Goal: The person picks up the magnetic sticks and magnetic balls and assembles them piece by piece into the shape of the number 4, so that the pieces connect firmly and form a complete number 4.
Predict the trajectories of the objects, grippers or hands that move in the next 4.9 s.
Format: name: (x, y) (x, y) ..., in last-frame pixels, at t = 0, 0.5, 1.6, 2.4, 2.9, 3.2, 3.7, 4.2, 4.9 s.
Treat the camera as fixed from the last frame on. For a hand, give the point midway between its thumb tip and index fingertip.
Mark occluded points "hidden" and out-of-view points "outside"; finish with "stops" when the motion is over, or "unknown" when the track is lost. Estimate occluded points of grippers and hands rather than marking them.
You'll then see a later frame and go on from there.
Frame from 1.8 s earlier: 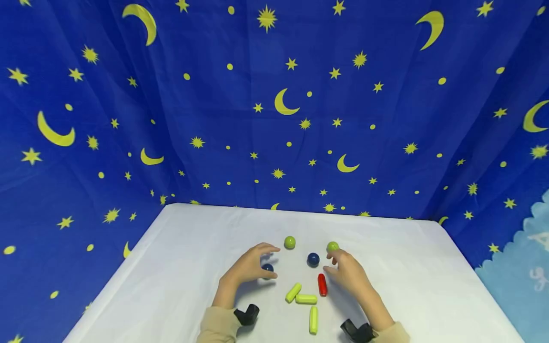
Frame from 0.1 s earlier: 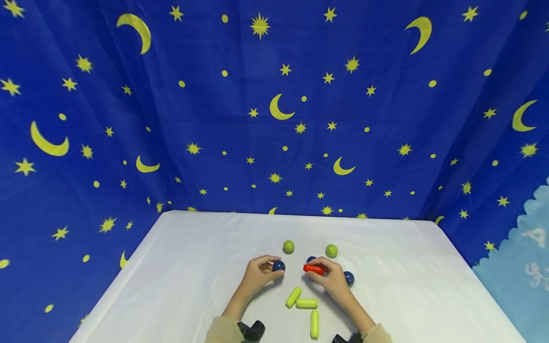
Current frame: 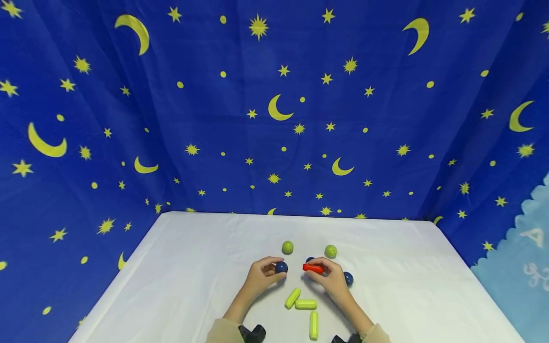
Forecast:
red magnetic stick: (313, 268) (313, 268) (308, 272) (305, 271) (296, 263) stops

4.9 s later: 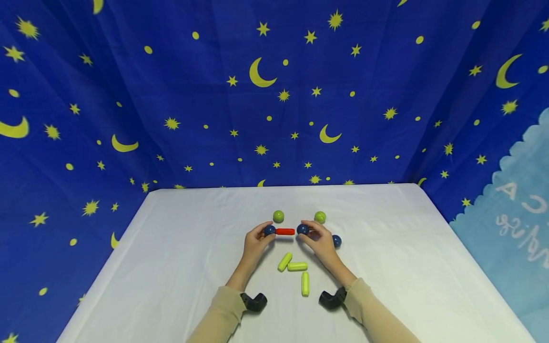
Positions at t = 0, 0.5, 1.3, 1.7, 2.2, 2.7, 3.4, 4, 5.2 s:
red magnetic stick: (286, 232) (286, 231) (282, 231) (279, 232) (276, 233) (276, 233) (272, 234) stops
dark blue magnetic ball: (303, 230) (301, 231) (297, 235) (291, 240) (282, 246) (280, 248) (277, 249) stops
right hand: (299, 229) (297, 231) (293, 235) (285, 242) (278, 247) (275, 249) (278, 250) (281, 255) (287, 252)

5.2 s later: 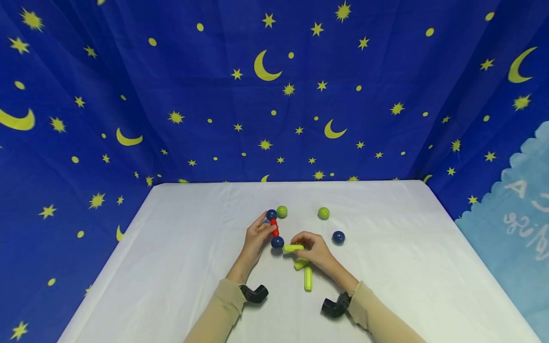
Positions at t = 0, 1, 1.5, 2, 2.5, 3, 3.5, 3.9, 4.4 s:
left hand: (269, 219) (272, 220) (272, 223) (274, 224) (274, 224) (273, 224) (274, 223) (276, 227) (277, 229)
right hand: (290, 247) (292, 244) (291, 245) (291, 247) (292, 245) (322, 232) (329, 233) stops

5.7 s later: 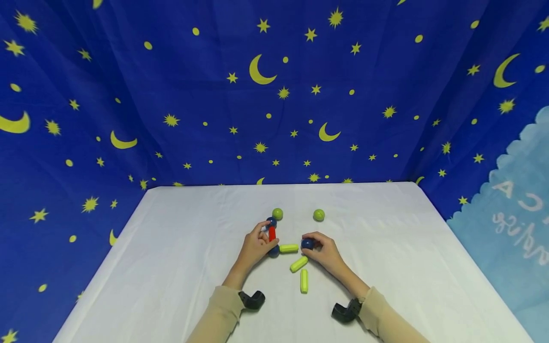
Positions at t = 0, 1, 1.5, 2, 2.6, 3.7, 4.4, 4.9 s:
lime green magnetic stick: (298, 264) (298, 264) (298, 264) (298, 264) (297, 267) (299, 263) (306, 248) (311, 231)
right hand: (301, 244) (296, 246) (305, 236) (307, 240) (298, 261) (295, 265) (306, 252) (310, 236)

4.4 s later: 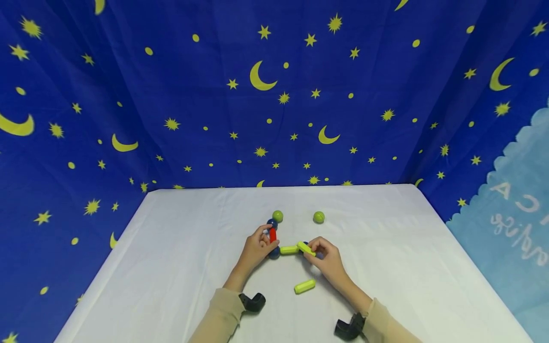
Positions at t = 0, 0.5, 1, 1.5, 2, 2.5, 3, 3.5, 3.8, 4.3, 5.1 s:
lime green magnetic stick: (306, 250) (311, 233) (308, 227) (304, 231) stops
lime green magnetic ball: (318, 217) (318, 217) (318, 217) (318, 217) (318, 217) (318, 217) (318, 216) (315, 213) (310, 209) (308, 208) (305, 216)
right hand: (306, 254) (311, 238) (307, 231) (304, 233) (303, 234) (305, 231) (317, 221) (314, 216) (309, 209) (303, 208) (301, 215)

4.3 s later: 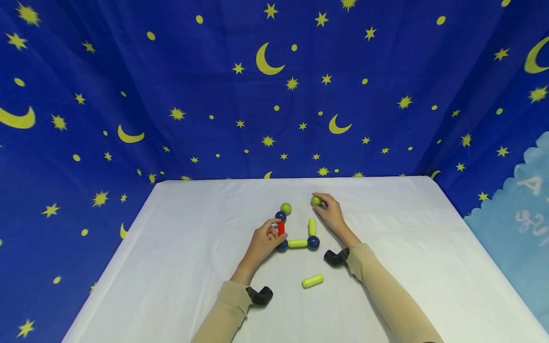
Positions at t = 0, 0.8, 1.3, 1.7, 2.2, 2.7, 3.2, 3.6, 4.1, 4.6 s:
lime green magnetic ball: (317, 201) (313, 209) (311, 215) stops
right hand: (312, 200) (310, 208) (307, 213) (307, 213) (313, 213) (321, 226) (322, 248) (314, 270) (303, 279) (304, 279)

